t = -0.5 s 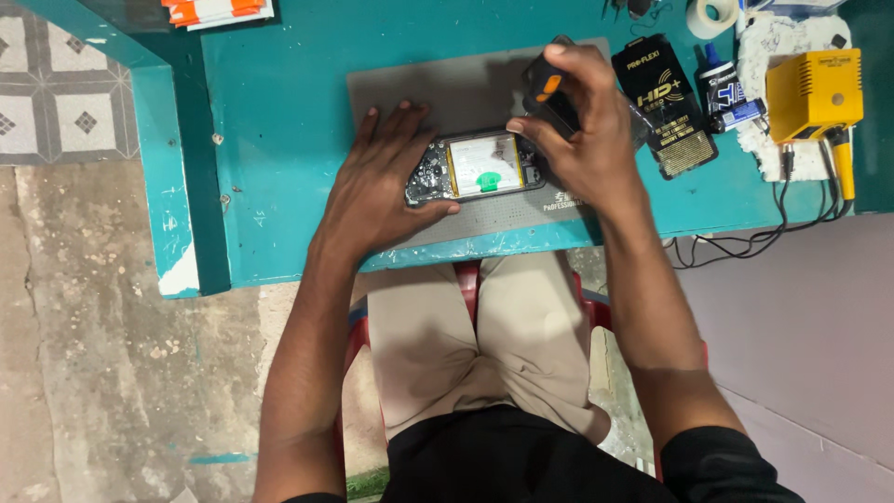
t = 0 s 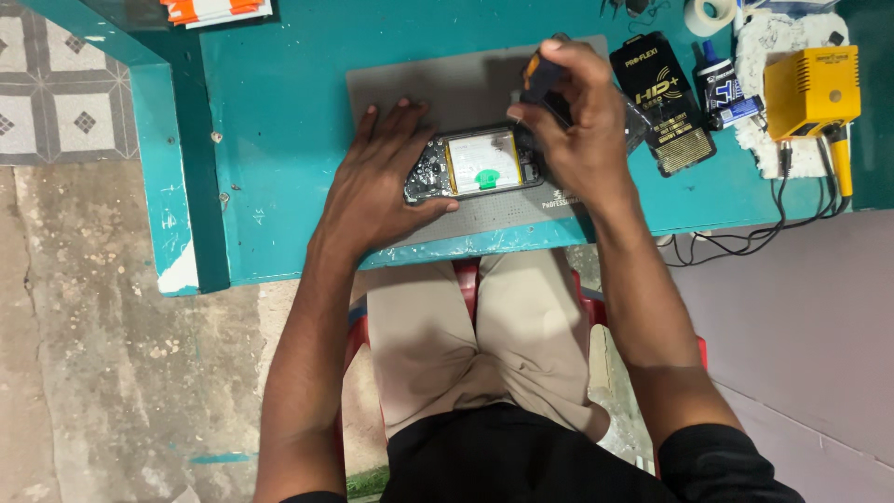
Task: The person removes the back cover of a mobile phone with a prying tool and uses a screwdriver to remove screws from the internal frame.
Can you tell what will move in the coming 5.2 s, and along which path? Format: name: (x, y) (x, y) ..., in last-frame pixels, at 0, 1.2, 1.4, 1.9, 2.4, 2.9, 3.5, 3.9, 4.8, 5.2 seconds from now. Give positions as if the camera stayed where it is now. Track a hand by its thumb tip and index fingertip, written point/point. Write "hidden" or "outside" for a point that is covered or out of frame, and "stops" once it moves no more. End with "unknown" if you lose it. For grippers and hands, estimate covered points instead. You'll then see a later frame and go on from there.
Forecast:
black and orange screwdriver: (536, 84) (548, 76) (549, 81) (547, 77) (548, 77) (545, 72) (550, 69) (551, 70) stops
right hand: (511, 105)/(546, 46) (533, 115)/(562, 37) (519, 107)/(564, 37) (535, 120)/(563, 41) (519, 108)/(568, 36) (526, 111)/(565, 38) (531, 107)/(575, 27) (536, 103)/(567, 34) (524, 111)/(569, 47) (530, 117)/(565, 38)

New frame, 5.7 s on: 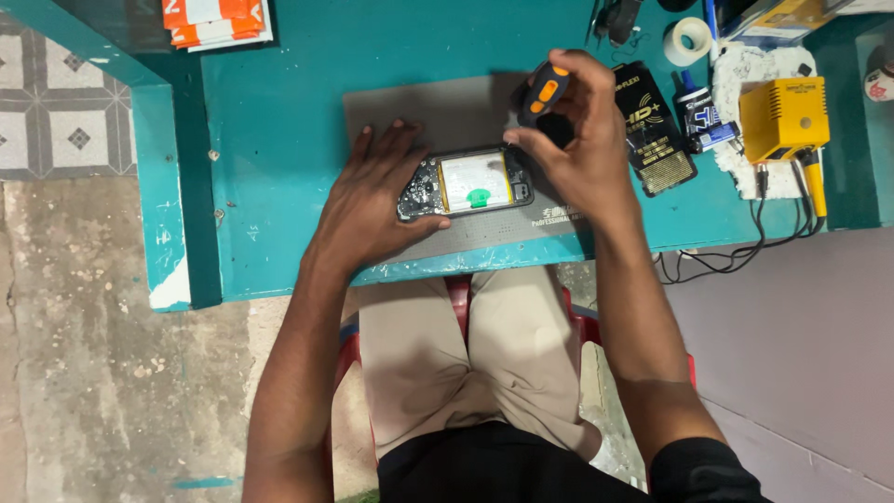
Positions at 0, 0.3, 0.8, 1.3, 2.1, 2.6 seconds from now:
black and orange screwdriver: (539, 96) (536, 97) (574, 89) (593, 132) (597, 138) (603, 132)
right hand: (510, 135)/(558, 63) (510, 143)/(554, 63) (537, 119)/(611, 50) (559, 150)/(643, 100) (552, 140)/(645, 79) (560, 143)/(654, 88)

